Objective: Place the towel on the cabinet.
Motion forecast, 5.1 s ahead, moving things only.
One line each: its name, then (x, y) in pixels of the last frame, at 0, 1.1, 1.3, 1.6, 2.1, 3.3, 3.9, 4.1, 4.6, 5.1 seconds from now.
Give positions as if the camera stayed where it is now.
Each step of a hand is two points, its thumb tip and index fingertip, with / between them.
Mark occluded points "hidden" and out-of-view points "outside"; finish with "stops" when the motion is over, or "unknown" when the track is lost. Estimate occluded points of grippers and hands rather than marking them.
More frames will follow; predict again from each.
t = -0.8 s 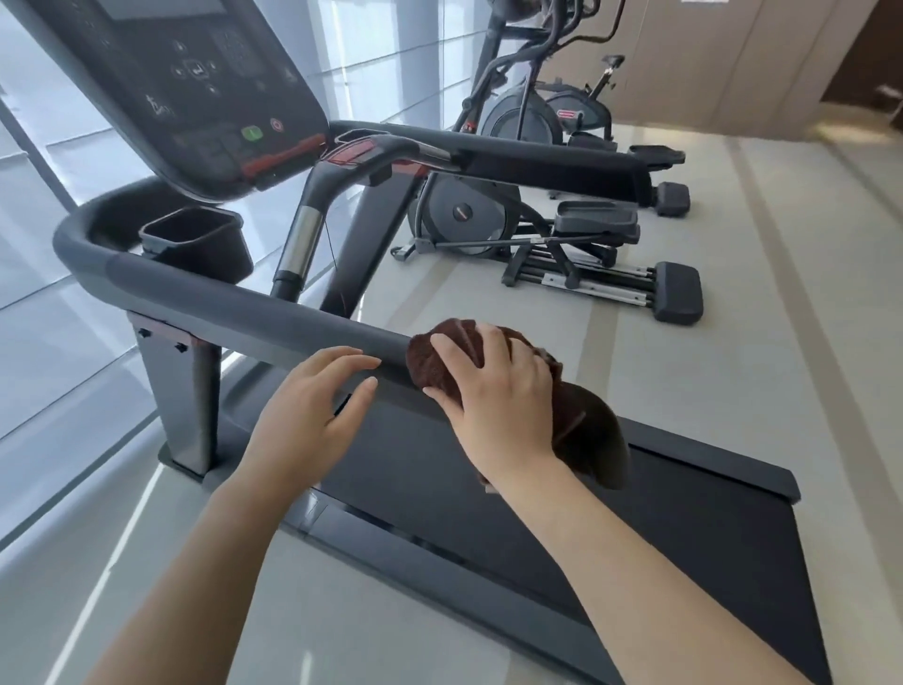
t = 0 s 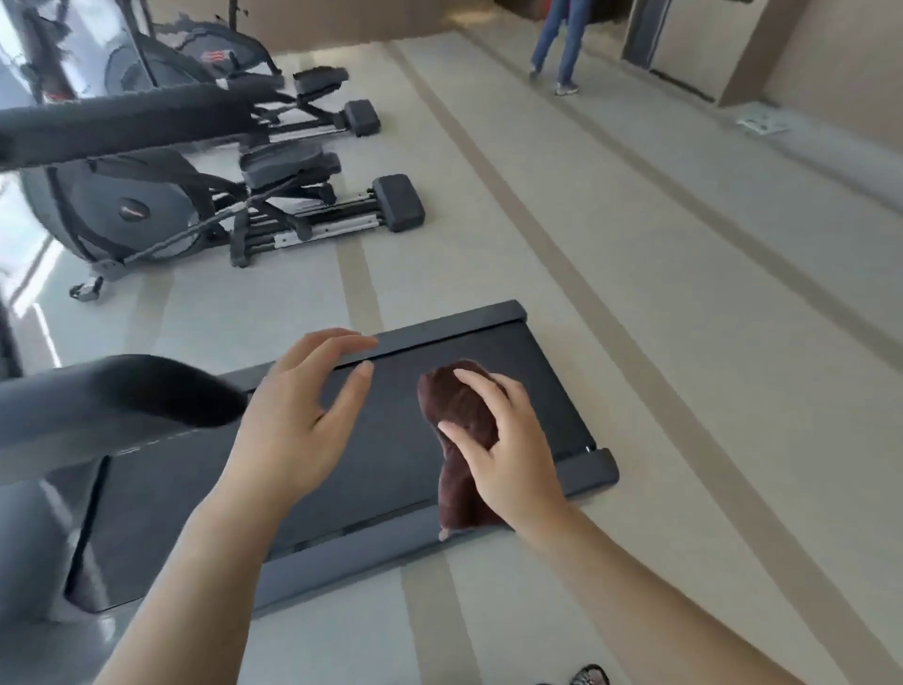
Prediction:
dark brown towel: (463, 441) outside outside outside outside outside outside outside outside outside
left hand: (367, 365)/(381, 345) outside outside outside (895, 36)/(891, 37) outside outside outside outside outside
right hand: (444, 421)/(453, 372) outside outside outside outside outside outside outside outside outside

